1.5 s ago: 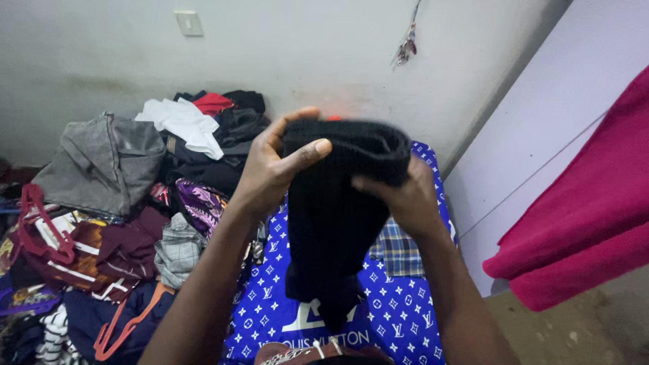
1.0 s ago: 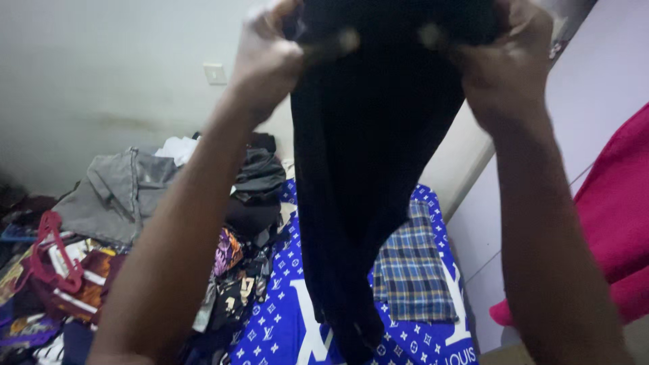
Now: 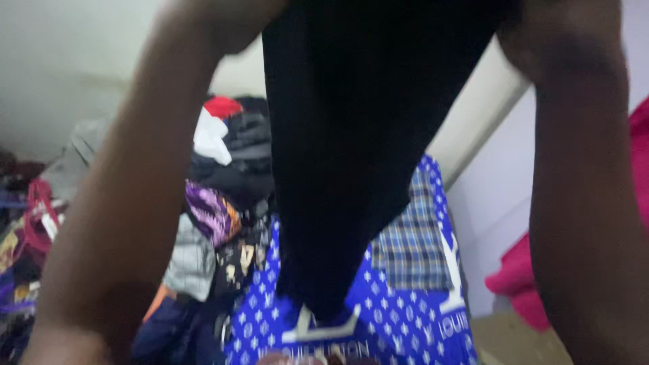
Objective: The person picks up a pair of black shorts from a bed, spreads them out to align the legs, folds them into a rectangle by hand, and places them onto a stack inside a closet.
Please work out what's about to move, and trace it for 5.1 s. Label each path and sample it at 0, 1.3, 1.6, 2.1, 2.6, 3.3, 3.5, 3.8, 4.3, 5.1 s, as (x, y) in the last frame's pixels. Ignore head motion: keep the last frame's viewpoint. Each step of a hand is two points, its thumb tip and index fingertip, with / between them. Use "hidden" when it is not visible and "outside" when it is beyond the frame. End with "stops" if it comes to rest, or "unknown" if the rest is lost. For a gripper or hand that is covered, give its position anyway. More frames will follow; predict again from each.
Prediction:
black shorts: (360, 132) (328, 186) (307, 249) (289, 295) (287, 274) (313, 255) (313, 246) (309, 242) (310, 246) (309, 301)
left hand: outside/(272, 26) (312, 221)/(311, 200) (294, 330)/(289, 309) outside (277, 355)/(264, 333) (306, 210)/(288, 205) (310, 225)/(296, 210) (302, 235)/(294, 222) (287, 287)/(282, 276) (267, 359)/(273, 358)
right hand: outside (363, 215)/(363, 197) (325, 329)/(328, 310) outside (302, 355)/(307, 342) (322, 212)/(332, 206) (310, 217)/(318, 203) (309, 222)/(314, 206) (319, 278)/(323, 265) (332, 361)/(331, 343)

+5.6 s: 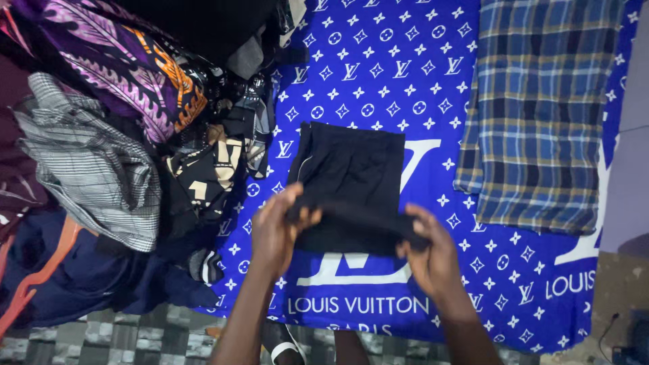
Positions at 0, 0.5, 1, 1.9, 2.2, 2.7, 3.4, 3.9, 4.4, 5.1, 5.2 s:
black shorts: (352, 191) (361, 173) (366, 163) outside outside outside outside outside outside hidden hidden
left hand: (287, 193)/(301, 189) (363, 186)/(359, 152) (336, 164)/(295, 158) outside outside outside outside outside outside unknown
right hand: (419, 224)/(409, 209) (361, 172)/(366, 144) (379, 166)/(421, 143) outside outside outside outside outside outside outside unknown

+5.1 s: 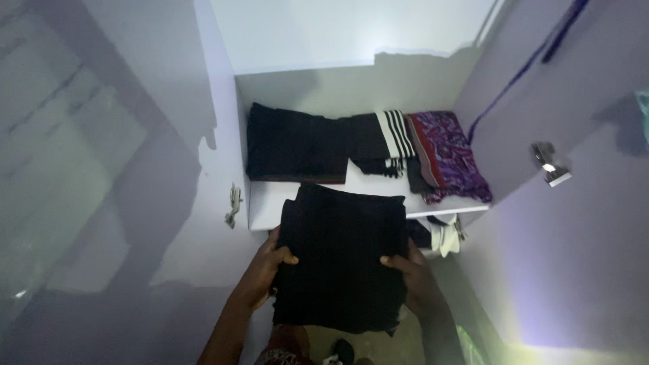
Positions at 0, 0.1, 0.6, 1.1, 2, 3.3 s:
black shorts: (341, 260) (336, 243) (362, 184) (385, 165) (353, 165) (355, 93)
left hand: (295, 258)/(292, 222) (293, 244)/(288, 209) (326, 179)/(310, 180) (361, 186)/(344, 192) (366, 164)/(335, 162) (335, 153)/(327, 157)
right hand: (383, 260)/(384, 229) (378, 242)/(378, 213) (392, 167)/(396, 144) (395, 134)/(375, 119) (341, 175)/(333, 157) (390, 123)/(383, 124)

